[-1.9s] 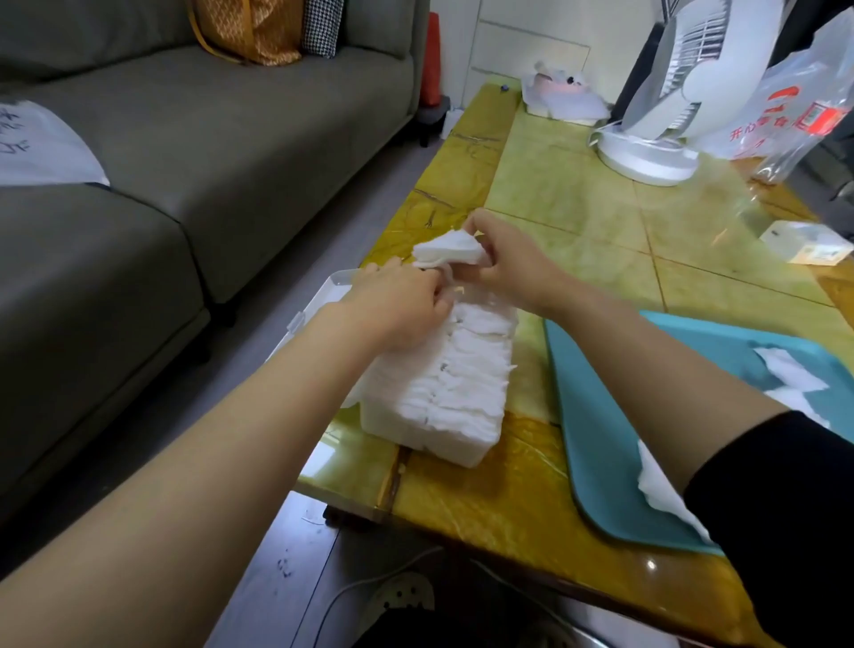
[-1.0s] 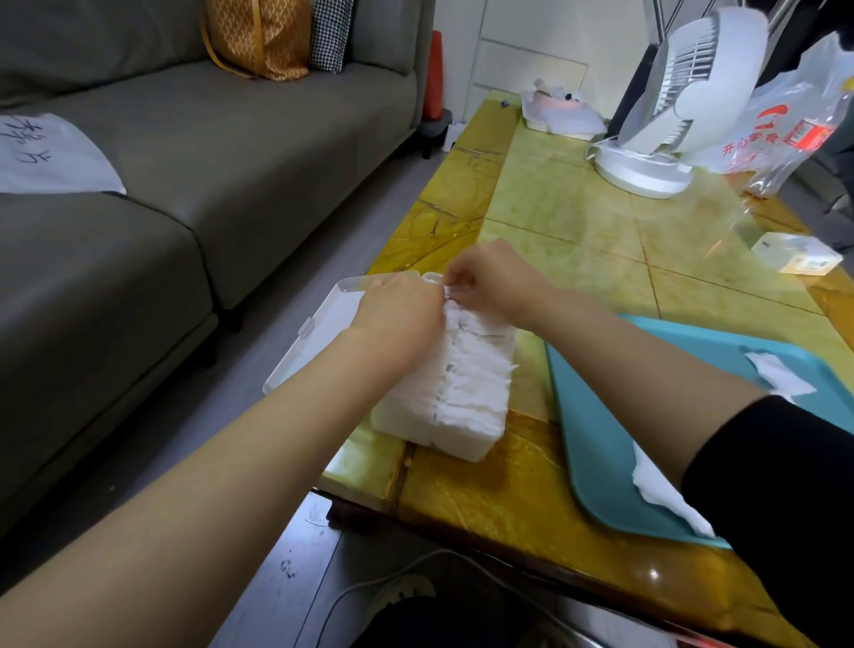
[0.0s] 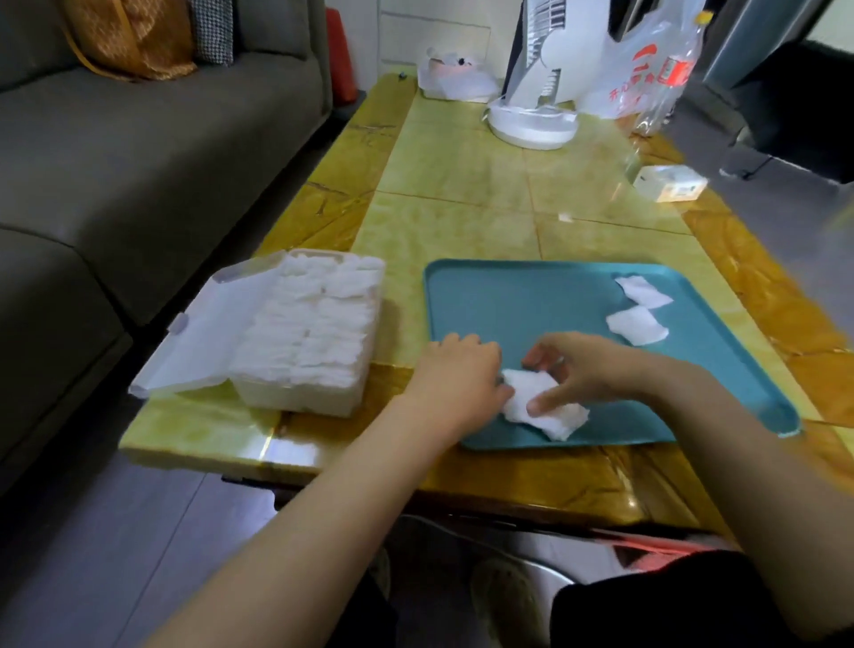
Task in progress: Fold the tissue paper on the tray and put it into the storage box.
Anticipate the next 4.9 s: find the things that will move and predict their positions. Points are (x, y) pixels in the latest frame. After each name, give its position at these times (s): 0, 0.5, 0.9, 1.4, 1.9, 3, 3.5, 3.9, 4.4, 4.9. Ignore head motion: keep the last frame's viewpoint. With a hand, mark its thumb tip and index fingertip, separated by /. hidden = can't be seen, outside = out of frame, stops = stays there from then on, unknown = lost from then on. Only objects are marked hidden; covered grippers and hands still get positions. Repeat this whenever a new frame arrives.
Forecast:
white tissue square: (538, 399) (530, 363) (533, 296) (494, 300) (478, 302) (520, 316) (496, 308) (502, 307) (525, 312) (499, 303)
white tissue square: hidden hidden (537, 366) (535, 359) (539, 340) (533, 313) hidden hidden hidden hidden
white tissue square: hidden hidden hidden hidden hidden (544, 363) (541, 343) (555, 292) (545, 309) hidden
white tissue square: hidden hidden hidden hidden hidden hidden hidden (533, 355) (533, 355) (518, 346)
left hand: (510, 376)/(492, 354) (508, 349)/(505, 348) (527, 302)/(515, 299) (489, 300)/(477, 306) (470, 301)/(468, 302) (528, 312)/(533, 324) (489, 307)/(480, 322) (512, 305)/(497, 322) (528, 299)/(527, 333) (493, 301)/(486, 319)
right hand: (522, 409)/(522, 368) (524, 370)/(520, 342) (538, 302)/(537, 303) (522, 369)/(537, 341) (534, 339)/(543, 315) (537, 303)/(546, 297) (531, 358)/(543, 333) (544, 295)/(539, 296) (524, 307)/(528, 310) (526, 347)/(549, 332)

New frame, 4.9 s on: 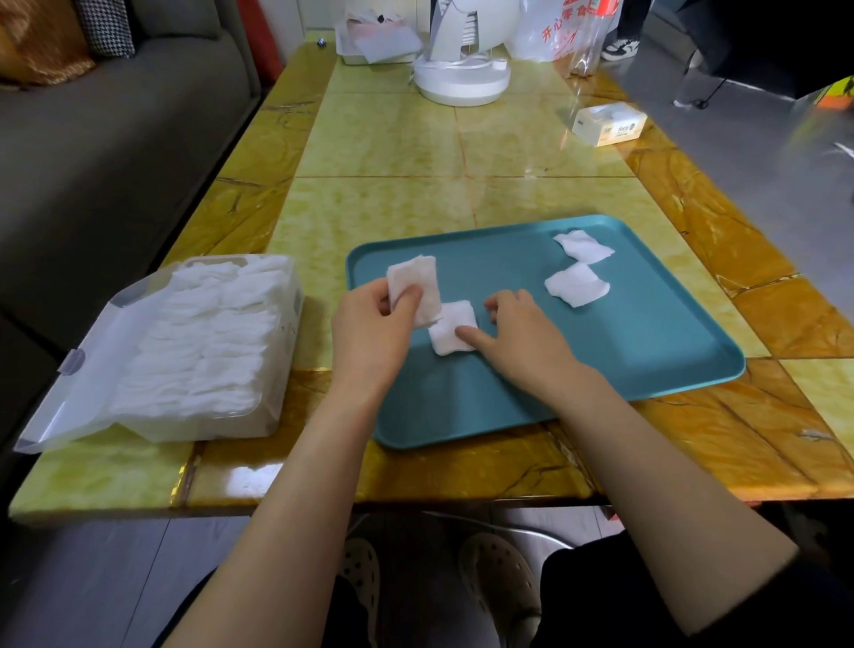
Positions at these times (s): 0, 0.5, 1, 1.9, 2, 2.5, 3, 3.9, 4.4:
white tissue square: (415, 287) (396, 289) (400, 294) (455, 319) (458, 312) (459, 299) (474, 284) (465, 282) (467, 273)
white tissue square: (452, 327) (457, 310) (469, 333) (458, 292) (461, 296) hidden hidden hidden hidden
white tissue square: (576, 285) (576, 285) (576, 285) (576, 285) (576, 285) (534, 299) (528, 305) stops
white tissue square: (583, 246) (583, 246) (583, 246) (583, 246) (583, 246) (583, 246) (569, 245) (506, 243) (488, 271)
left hand: (409, 285)/(409, 305) (390, 284)/(387, 307) (393, 292)/(390, 316) (467, 276)/(474, 310) (474, 299)/(472, 313) (448, 294)/(443, 315) (460, 282)/(453, 303) (469, 276)/(458, 299) (471, 256)/(480, 292)
right hand: (459, 327)/(486, 306) (479, 310)/(475, 301) (462, 333)/(483, 314) (451, 303)/(472, 300) (458, 308)/(476, 303) (507, 309)/(511, 300) (571, 259)/(575, 257) (513, 250)/(506, 256) (486, 278)/(492, 287)

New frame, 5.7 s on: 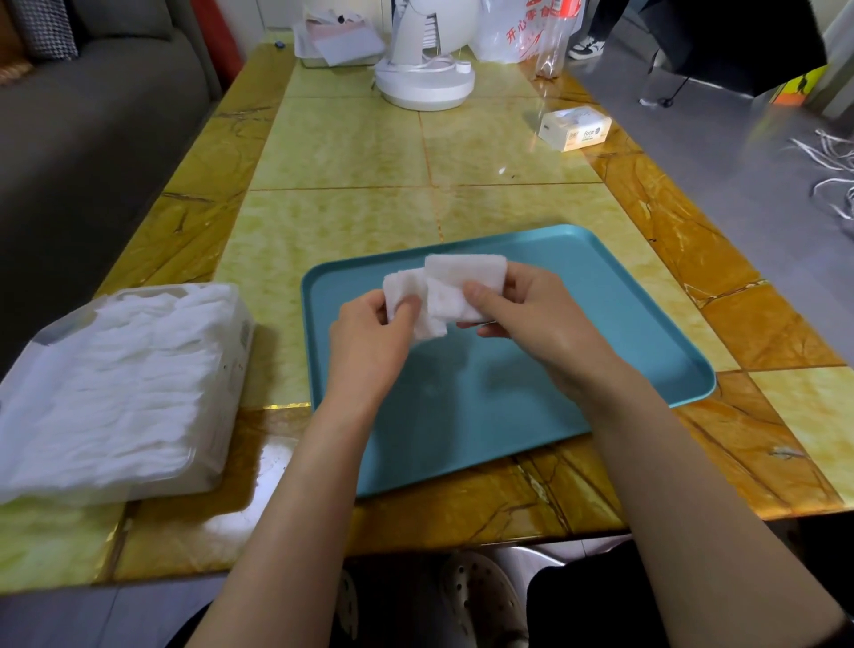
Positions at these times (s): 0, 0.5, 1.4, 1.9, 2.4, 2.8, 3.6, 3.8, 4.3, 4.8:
clear plastic storage box with hinged lid: (127, 393) (127, 393) (127, 393) (127, 393) (127, 393) (127, 393) (157, 408) (161, 407) (178, 398) (182, 402)
white tissue square: (411, 303) (406, 287) (409, 285) (418, 298) (391, 338) (314, 364) (133, 255) (141, 254) (129, 278) (150, 303)
white tissue square: (464, 285) (441, 284) (430, 282) hidden hidden hidden hidden hidden hidden hidden
left hand: (406, 292)/(406, 319) (422, 277)/(423, 310) (397, 281)/(418, 309) (417, 302)/(424, 307) (389, 353)/(385, 344) (285, 376)/(309, 347) (137, 297)/(151, 291) (145, 304)/(144, 303) (168, 317)/(168, 276) (175, 338)/(170, 296)
right hand: (464, 286)/(452, 276) (440, 292)/(445, 290) (428, 295)/(432, 299) (445, 326)/(443, 287) (388, 357)/(406, 334) (316, 380)/(316, 375) (129, 279)/(157, 262) (140, 283)/(158, 266) (142, 319)/(157, 280) (182, 301)/(166, 301)

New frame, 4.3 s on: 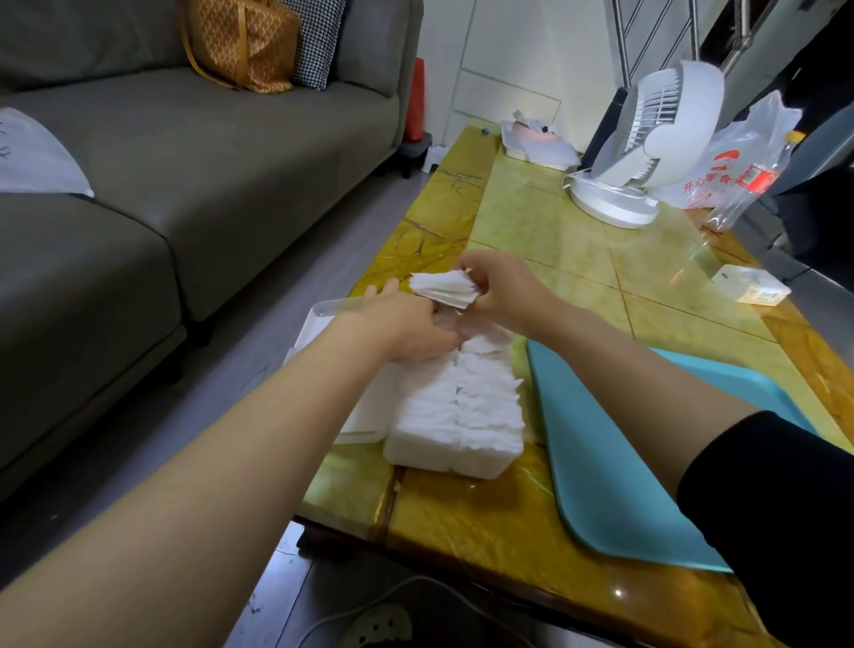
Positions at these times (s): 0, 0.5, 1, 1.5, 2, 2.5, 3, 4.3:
clear plastic storage box with hinged lid: (447, 394) (450, 399) (451, 406) (453, 405) (440, 405) (452, 407) (487, 409) (455, 378)
white tissue square: (444, 287) (438, 309) hidden hidden hidden hidden hidden hidden
left hand: (465, 328)/(451, 293) (461, 346)/(450, 309) (458, 344)/(439, 320) (456, 340)/(443, 309) (362, 403)/(381, 386) (284, 449)/(328, 418) (512, 445)/(510, 397) (407, 456)/(429, 427)
right hand: (437, 320)/(461, 296) (451, 316)/(462, 314) (447, 311)/(446, 320) (446, 316)/(428, 314) (426, 365)/(414, 354) (458, 411)/(464, 423) (554, 399)/(543, 341) (499, 414)/(493, 399)

